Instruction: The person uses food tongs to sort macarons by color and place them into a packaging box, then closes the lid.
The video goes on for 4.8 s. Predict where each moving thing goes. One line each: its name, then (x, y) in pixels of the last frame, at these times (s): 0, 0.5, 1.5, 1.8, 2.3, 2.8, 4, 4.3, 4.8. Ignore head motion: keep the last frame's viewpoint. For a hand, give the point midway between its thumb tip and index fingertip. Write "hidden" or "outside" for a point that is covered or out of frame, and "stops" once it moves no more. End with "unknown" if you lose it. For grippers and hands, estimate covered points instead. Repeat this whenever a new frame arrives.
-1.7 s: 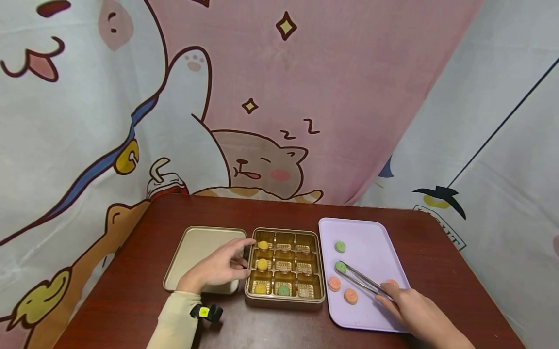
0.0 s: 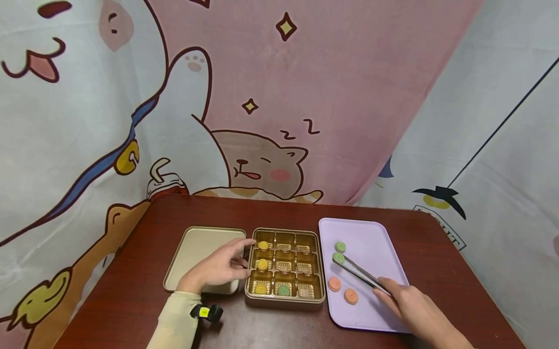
metal food tongs: (366, 276) (359, 273) (326, 270) (319, 268) (315, 266) (315, 266) (357, 258) (362, 259) (365, 261)
green macaron: (339, 258) (332, 252) (298, 254) (290, 254) (284, 267) stops
right hand: (381, 292) (376, 286) (345, 285) (337, 281) (334, 277) (335, 278) (374, 271) (380, 276) (381, 278)

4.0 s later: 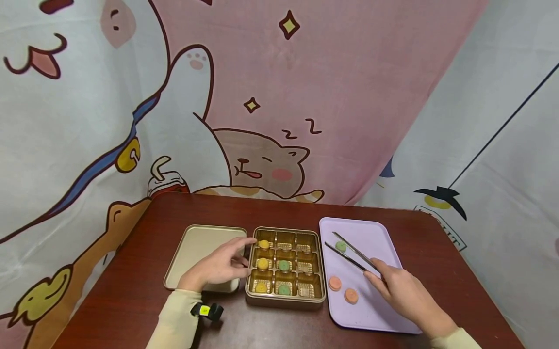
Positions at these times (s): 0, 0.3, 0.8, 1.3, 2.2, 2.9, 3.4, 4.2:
metal food tongs: (358, 258) (363, 259) (366, 261) (365, 264) (363, 263) (359, 255) (355, 253) (326, 248)
green macaron: (341, 246) (341, 246) (341, 246) (341, 247) (339, 246) (337, 237) (330, 233) (301, 232)
right hand: (374, 272) (381, 276) (381, 278) (379, 279) (377, 278) (377, 272) (370, 267) (342, 263)

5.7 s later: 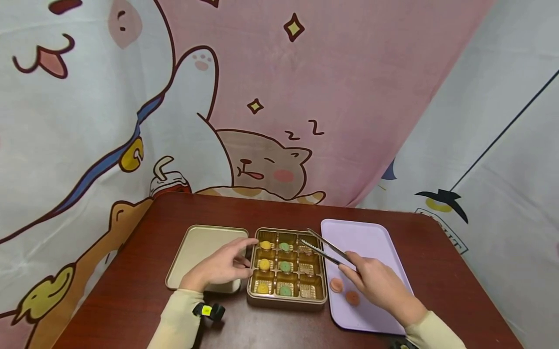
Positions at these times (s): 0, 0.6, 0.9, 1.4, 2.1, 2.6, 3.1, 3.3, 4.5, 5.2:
metal food tongs: (332, 252) (354, 260) (365, 266) (377, 277) (369, 297) (366, 298) (366, 298) (366, 295) (356, 288) (346, 292)
pink macaron: (336, 285) (336, 285) (336, 285) (336, 285) (336, 285) (336, 284) (336, 284) (336, 280) (324, 272) (309, 291)
right hand: (349, 266) (370, 275) (382, 283) (393, 294) (388, 313) (385, 313) (384, 314) (384, 313) (377, 304) (365, 304)

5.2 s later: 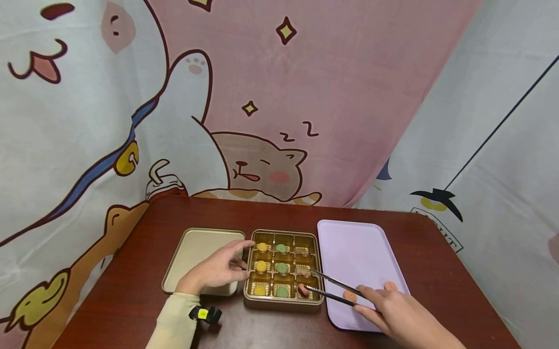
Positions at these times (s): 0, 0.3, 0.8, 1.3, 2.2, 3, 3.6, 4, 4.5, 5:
metal food tongs: (342, 292) (343, 292) (349, 290) (368, 291) (379, 309) (379, 311) (377, 303) (373, 290) (356, 278) (340, 275)
pink macaron: (349, 297) (349, 297) (349, 297) (349, 297) (349, 297) (350, 295) (347, 284) (343, 271) (327, 260) (311, 261)
right hand: (361, 304) (363, 303) (368, 304) (389, 302) (400, 330) (399, 329) (396, 319) (391, 299) (372, 291) (356, 288)

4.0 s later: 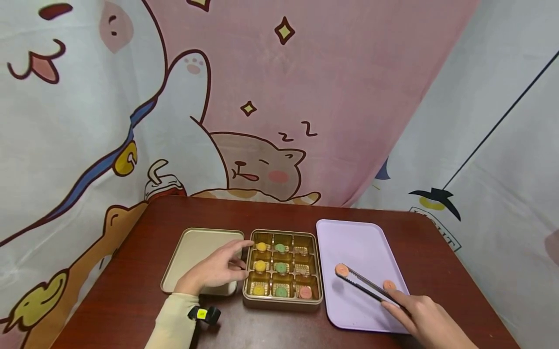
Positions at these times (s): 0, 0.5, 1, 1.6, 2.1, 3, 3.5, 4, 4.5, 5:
metal food tongs: (372, 289) (355, 278) (339, 275) (338, 274) (348, 275) (385, 278) (401, 288) (416, 303) stops
pink macaron: (341, 270) (325, 260) (309, 261) (302, 269) stops
right hand: (389, 298) (370, 290) (355, 287) (355, 286) (364, 287) (404, 294) (424, 307) (437, 322) (437, 323) (433, 319)

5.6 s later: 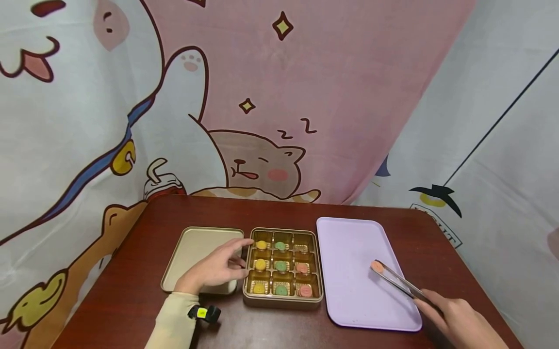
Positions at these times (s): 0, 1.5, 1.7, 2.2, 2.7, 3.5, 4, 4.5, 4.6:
metal food tongs: (404, 286) (333, 253) (329, 250) (334, 249) (374, 250) (429, 268) (435, 270) stops
pink macaron: (377, 267) (307, 240) (301, 248) stops
right hand: (422, 302) (351, 264) (348, 263) (351, 262) (392, 265) (451, 295) (456, 302) unknown

